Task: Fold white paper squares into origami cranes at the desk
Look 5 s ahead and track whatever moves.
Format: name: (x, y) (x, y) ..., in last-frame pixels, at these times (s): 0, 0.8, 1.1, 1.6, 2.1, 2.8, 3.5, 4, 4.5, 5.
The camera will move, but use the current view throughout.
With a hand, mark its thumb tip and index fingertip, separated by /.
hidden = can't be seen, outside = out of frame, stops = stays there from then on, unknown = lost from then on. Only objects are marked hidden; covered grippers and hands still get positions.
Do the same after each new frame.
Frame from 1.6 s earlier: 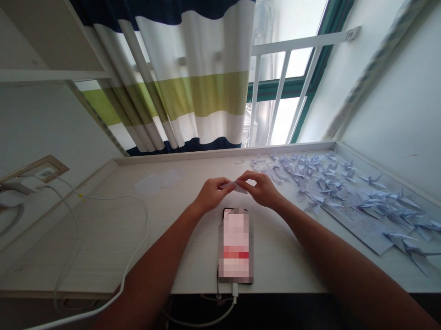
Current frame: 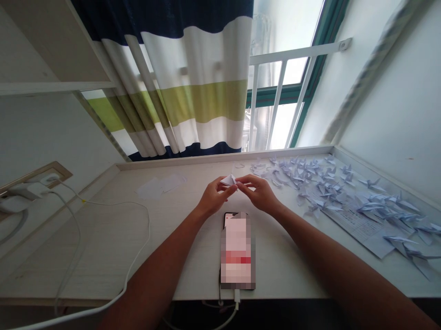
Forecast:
white origami paper square: (229, 181) (234, 181) (236, 182) (232, 182) (239, 182) (233, 180) (232, 186) stops
left hand: (238, 185)/(235, 181) (232, 185)/(230, 181) (232, 183)/(231, 186) (227, 181)/(224, 189) (232, 182)/(228, 184) (231, 181)/(228, 175) (234, 183)/(233, 183) (234, 184)/(232, 180) (235, 184)/(231, 184) (235, 185)/(230, 180)
right hand: (236, 184)/(233, 182) (246, 178)/(246, 184) (248, 181)/(247, 181) (244, 175)/(244, 184) (247, 180)/(246, 185) (240, 181)/(240, 175) (235, 186)/(233, 185) (233, 189)/(231, 185) (233, 188)/(236, 189) (235, 186)/(237, 183)

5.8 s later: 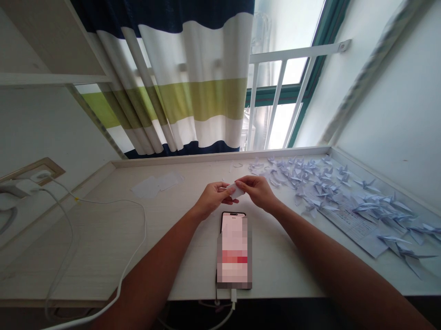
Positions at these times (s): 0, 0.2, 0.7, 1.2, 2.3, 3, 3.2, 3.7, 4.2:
left hand: (238, 187)/(236, 189) (240, 190)/(240, 194) (244, 199)/(237, 204) (238, 187)/(233, 193) (232, 185)/(231, 190) (235, 186)/(235, 191) (235, 185)/(233, 190) (236, 185)/(233, 190) (239, 189)/(238, 190)
right hand: (235, 182)/(234, 185) (236, 182)/(235, 184) (234, 187)/(234, 191) (235, 182)/(240, 192) (236, 186)/(229, 182) (234, 186)/(236, 187) stops

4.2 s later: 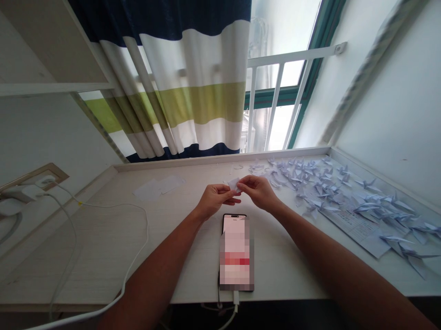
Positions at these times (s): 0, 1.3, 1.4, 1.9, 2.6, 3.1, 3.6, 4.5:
white origami paper square: (234, 185) (234, 185) (235, 186) (236, 193) stops
left hand: (240, 191)/(238, 191) (239, 189)/(237, 190) (239, 190)/(238, 191) (242, 200)/(239, 202) (236, 188)/(240, 196) (237, 188)/(238, 195) (238, 189)/(238, 194) (240, 193)/(239, 198)
right hand: (236, 184)/(238, 187) (242, 178)/(239, 176) (239, 183)/(237, 179) (237, 192)/(230, 187) (239, 190)/(235, 192) (241, 186)/(235, 187) (236, 184)/(236, 189) (235, 185)/(235, 193)

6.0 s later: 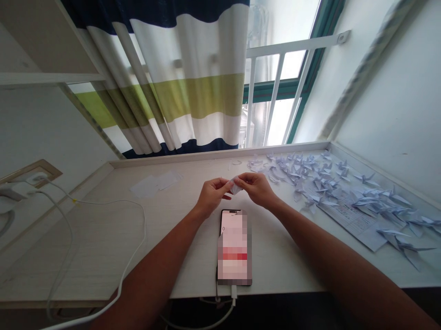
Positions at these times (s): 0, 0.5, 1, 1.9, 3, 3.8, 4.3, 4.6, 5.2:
white origami paper square: (234, 186) (235, 183) (233, 187) (232, 179) (232, 178) (232, 179) (232, 178) (233, 184) (238, 189)
left hand: (235, 181)/(234, 185) (235, 181)/(236, 184) (238, 188)/(237, 190) (231, 180)/(228, 177) (237, 183)/(236, 180) (238, 184)/(235, 184) (236, 182)/(235, 183) (238, 188)/(236, 191) (235, 188)/(239, 191)
right hand: (234, 179)/(233, 184) (236, 177)/(235, 180) (233, 185)/(230, 184) (236, 183)/(231, 182) (235, 178)/(236, 179) (235, 179)/(237, 179) (235, 177)/(241, 172) (234, 182)/(230, 177) (239, 184)/(236, 187)

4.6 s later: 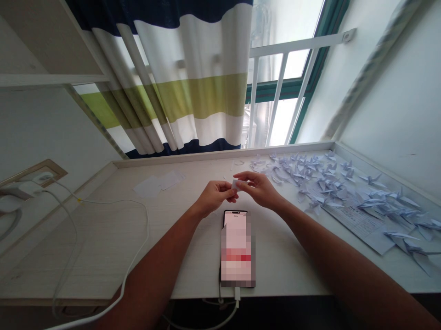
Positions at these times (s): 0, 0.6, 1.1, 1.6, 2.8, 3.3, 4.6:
white origami paper square: (236, 185) (241, 189) (240, 184) (242, 181) (234, 176) (236, 178) (242, 189)
left hand: (241, 189)/(238, 192) (238, 189)/(242, 192) (240, 186)/(238, 190) (241, 184)/(240, 191) (237, 179)/(239, 183) (240, 181)/(241, 183) (245, 188)/(248, 189)
right hand: (237, 182)/(233, 178) (242, 185)/(239, 187) (245, 178)/(238, 177) (237, 180)/(238, 186) (238, 178)/(237, 173) (239, 177)/(240, 180) (236, 178)/(242, 189)

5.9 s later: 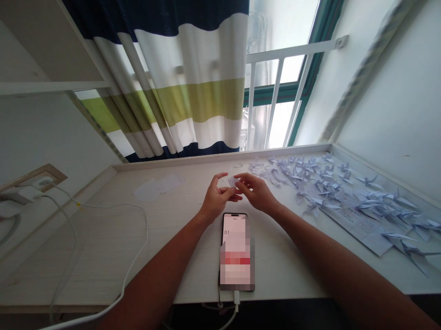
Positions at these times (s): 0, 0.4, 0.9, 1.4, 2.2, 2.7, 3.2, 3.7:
white origami paper square: (232, 182) (233, 186) (234, 189) stops
left hand: (239, 186)/(231, 175) (239, 188)/(233, 186) (235, 185)/(232, 185) (235, 183)/(230, 183) (234, 184)/(234, 183) (235, 186)/(232, 179) (236, 186)/(233, 182) (234, 185)/(234, 186)
right hand: (235, 183)/(233, 179) (236, 186)/(236, 188) stops

